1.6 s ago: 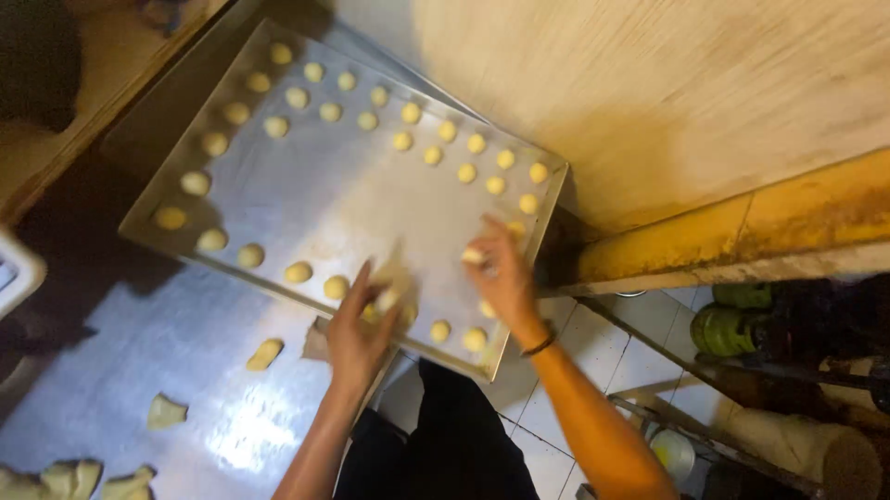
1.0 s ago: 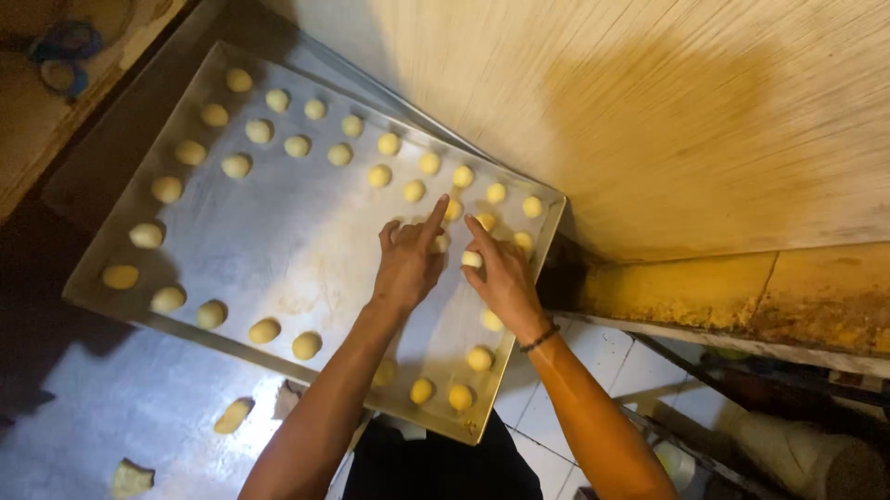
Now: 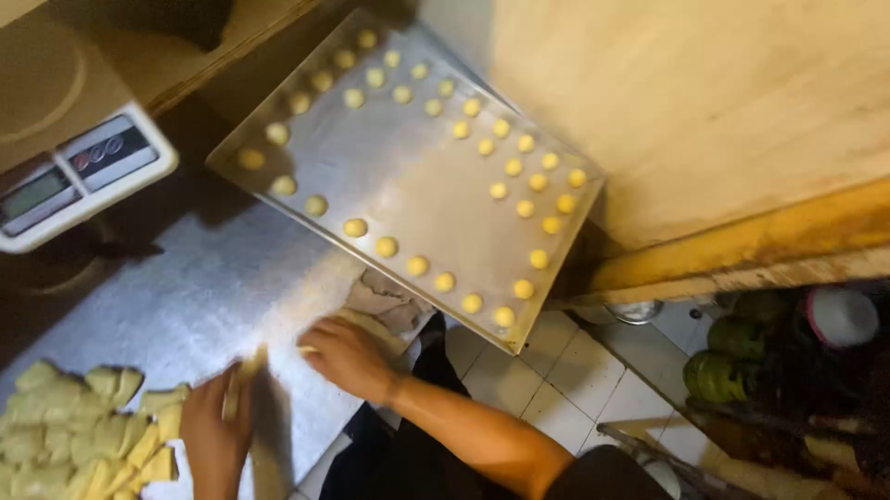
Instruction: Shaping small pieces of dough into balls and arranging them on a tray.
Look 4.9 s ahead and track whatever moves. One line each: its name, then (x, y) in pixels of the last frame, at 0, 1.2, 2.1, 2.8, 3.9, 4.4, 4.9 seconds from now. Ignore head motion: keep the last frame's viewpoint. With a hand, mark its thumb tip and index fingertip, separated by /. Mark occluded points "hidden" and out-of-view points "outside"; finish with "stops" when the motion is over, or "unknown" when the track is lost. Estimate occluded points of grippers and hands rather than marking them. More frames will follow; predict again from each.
small dough piece: (250, 367) (284, 423) hidden hidden hidden hidden hidden
small dough piece: (307, 349) (339, 389) hidden (367, 362) hidden (375, 333) hidden
left hand: (250, 384)/(239, 362) (291, 422)/(289, 401) (262, 417)/(260, 398) (268, 402)/(264, 389) (289, 406)/(288, 393) (263, 417)/(255, 399) (292, 408)/(287, 394)
right hand: (314, 350)/(306, 342) (337, 411)/(328, 399) (353, 363)/(348, 357) (356, 382)/(352, 368) (334, 398)/(331, 392) (363, 356)/(359, 336) (331, 386)/(326, 375)

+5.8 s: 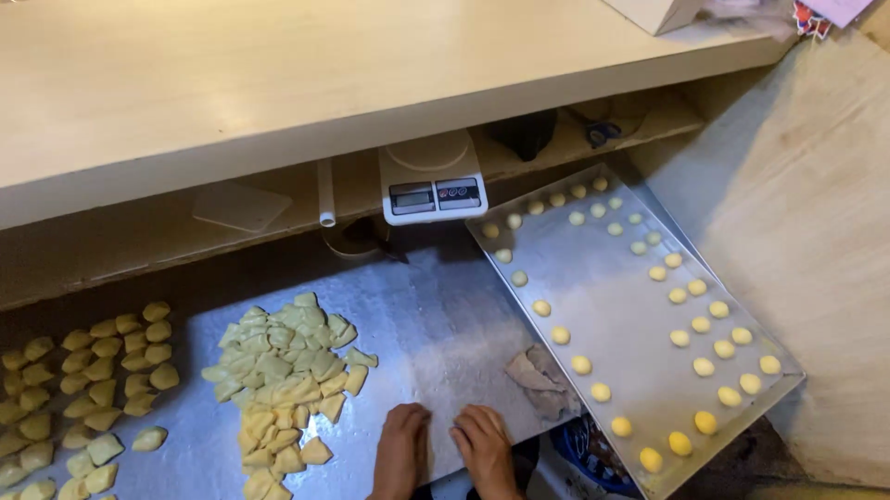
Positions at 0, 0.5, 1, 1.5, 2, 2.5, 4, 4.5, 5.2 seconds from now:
small dough piece: hidden hidden hidden hidden hidden (422, 415) (640, 282) stops
small dough piece: hidden (487, 405) (483, 407) (478, 410) (468, 409) (451, 424) (664, 304) stops
left hand: (419, 428)/(424, 414) (401, 418)/(404, 408) (423, 423)/(427, 411) (411, 420)/(413, 409) (420, 406)/(423, 398) (434, 433)/(421, 393) (637, 304)/(651, 272) (560, 310)/(557, 281) (371, 387)/(354, 346)
right hand: (457, 431)/(459, 419) (474, 414)/(480, 398) (448, 416)/(450, 410) (470, 410)/(477, 392) (457, 412)/(458, 399) (443, 429)/(451, 400) (650, 315)/(677, 276) (716, 331)/(744, 307) (371, 365)/(367, 330)

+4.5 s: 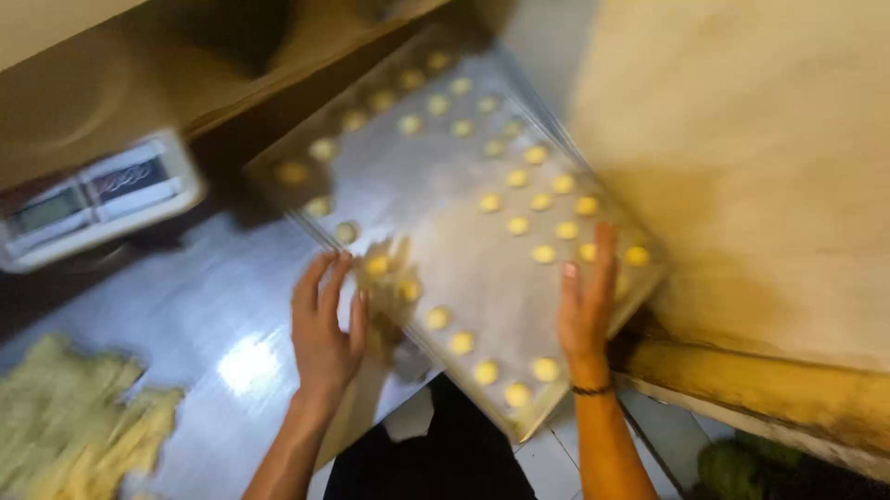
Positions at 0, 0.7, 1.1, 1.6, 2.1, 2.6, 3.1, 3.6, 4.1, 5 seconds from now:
small dough piece: hidden (137, 442) (184, 470) hidden hidden hidden hidden hidden hidden hidden
small dough piece: hidden (143, 404) (333, 367) (334, 384) (335, 399) (342, 387) (349, 374) (355, 363) hidden hidden
left hand: (372, 293)/(357, 259) (177, 430)/(114, 408) (207, 479)/(194, 455) (295, 419)/(292, 396) (261, 415)/(260, 398) (261, 391)/(270, 376) (296, 400)/(288, 384) (241, 400)/(243, 385) (293, 405)/(289, 390) (283, 416)/(280, 398)
right hand: (564, 266)/(594, 231) (165, 408)/(137, 372) (332, 363)/(325, 348) (335, 404)/(330, 383) (334, 416)/(330, 405) (339, 381)/(341, 378) (358, 377)/(356, 364) (348, 378)/(347, 363) (338, 412)/(333, 403) (332, 416)/(330, 408)

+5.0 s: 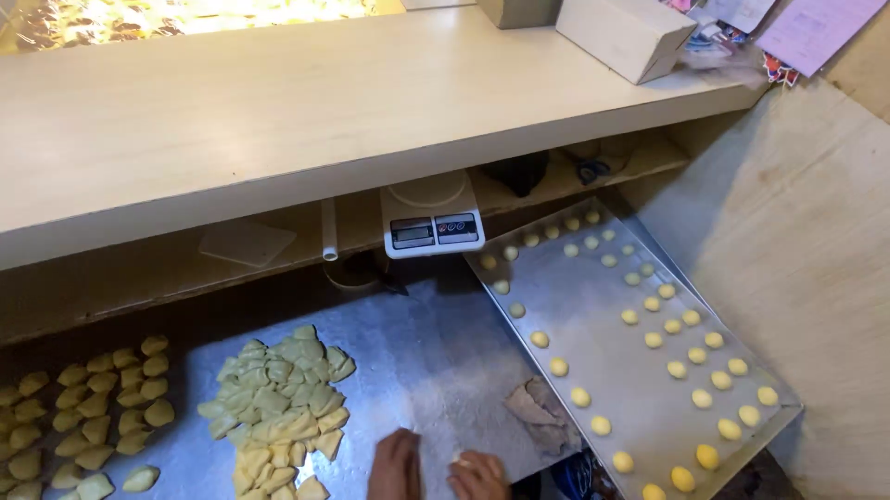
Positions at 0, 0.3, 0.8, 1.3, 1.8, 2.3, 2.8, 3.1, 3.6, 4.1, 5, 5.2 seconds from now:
small dough piece: hidden (491, 444) (481, 444) (471, 443) (461, 442) (472, 440) (484, 437) (490, 436) (487, 436) (484, 437) (486, 438) (477, 445)
left hand: (413, 459)/(416, 440) (395, 452)/(394, 436) (406, 444)/(410, 429) (398, 452)/(399, 434) (404, 444)/(406, 426) (403, 442)/(407, 427) (404, 443)/(405, 427) (399, 444)/(402, 426) (419, 451)/(424, 435) (398, 453)/(398, 427) (396, 456)/(398, 432) (405, 446)/(409, 433)
right hand: (450, 477)/(451, 467) (481, 456)/(485, 437) (454, 456)/(454, 448) (458, 458)/(464, 445) (452, 454)/(455, 445) (459, 454)/(458, 440) (454, 457)/(459, 447) (474, 447)/(481, 426) (449, 458)/(450, 444) (472, 444)/(481, 421) (470, 442)/(475, 423) (450, 442)/(450, 429)

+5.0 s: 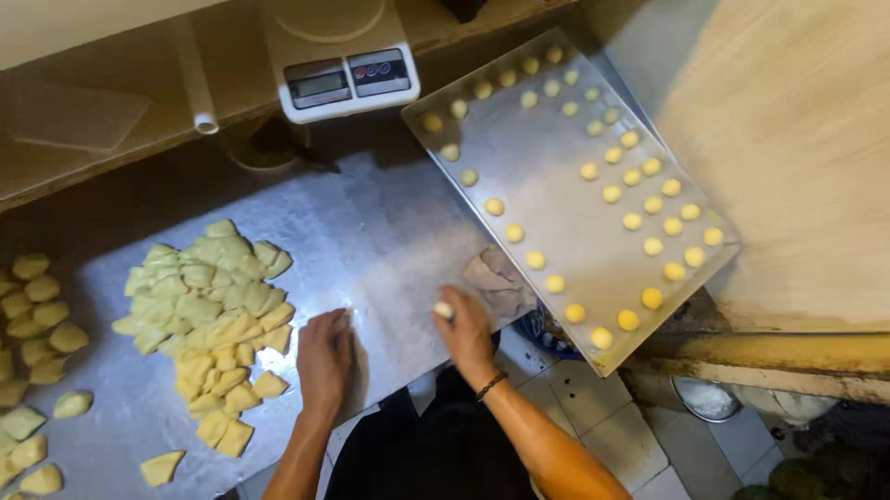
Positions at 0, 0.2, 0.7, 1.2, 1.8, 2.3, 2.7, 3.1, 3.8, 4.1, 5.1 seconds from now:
small dough piece: hidden hidden hidden (375, 322) (542, 143) (554, 119) hidden hidden hidden (548, 122) (548, 122)
small dough piece: (444, 310) (435, 317) (413, 335) (394, 335) (583, 158) (568, 143) stops
small dough piece: hidden hidden hidden hidden hidden hidden hidden hidden (217, 390) (184, 330) hidden
small dough piece: (270, 386) (270, 386) (270, 386) (270, 386) hidden hidden hidden hidden (265, 384) (408, 311) hidden
left hand: (353, 339)/(352, 317) (362, 328)/(364, 315) (374, 323)/(381, 314) (387, 337)/(367, 302) (536, 162)/(526, 100) (548, 138)/(555, 81) (555, 149)/(559, 109) (462, 257)/(457, 227) (224, 374)/(178, 357) (192, 343)/(167, 324) (377, 349)/(382, 333)
right hand: (427, 316)/(431, 297) (407, 319)/(406, 307) (406, 335)/(405, 323) (391, 344)/(387, 311) (574, 169)/(608, 125) (563, 153)/(582, 106) (567, 167)/(584, 123) (574, 200)/(596, 165) (269, 400)/(225, 373) (413, 323)/(397, 292) (407, 332)/(405, 323)

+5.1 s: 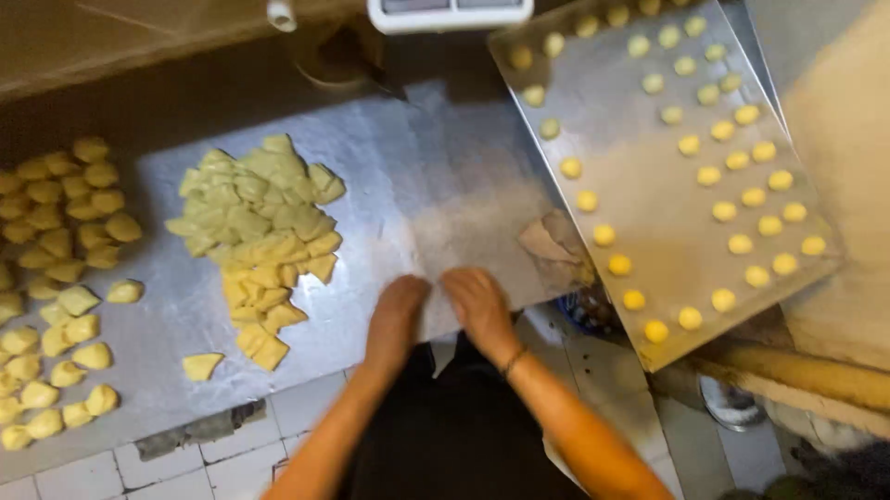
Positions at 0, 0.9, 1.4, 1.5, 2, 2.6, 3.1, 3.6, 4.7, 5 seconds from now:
left hand: (415, 298)/(423, 283) (404, 291)/(402, 277) (391, 284)/(396, 266) (390, 291)/(394, 272) (425, 304)/(420, 286) (413, 292)/(418, 276) (410, 301)/(415, 289) (404, 290)/(408, 276) (403, 287)/(409, 277) (408, 294)/(410, 280)
right hand: (448, 287)/(448, 278) (483, 286)/(482, 274) (465, 290)/(458, 279) (462, 287)/(462, 269) (465, 287)/(466, 270) (473, 289)/(473, 280) (471, 309)/(472, 302) (479, 286)/(479, 272) (466, 285)/(468, 279) (462, 296)/(462, 288)

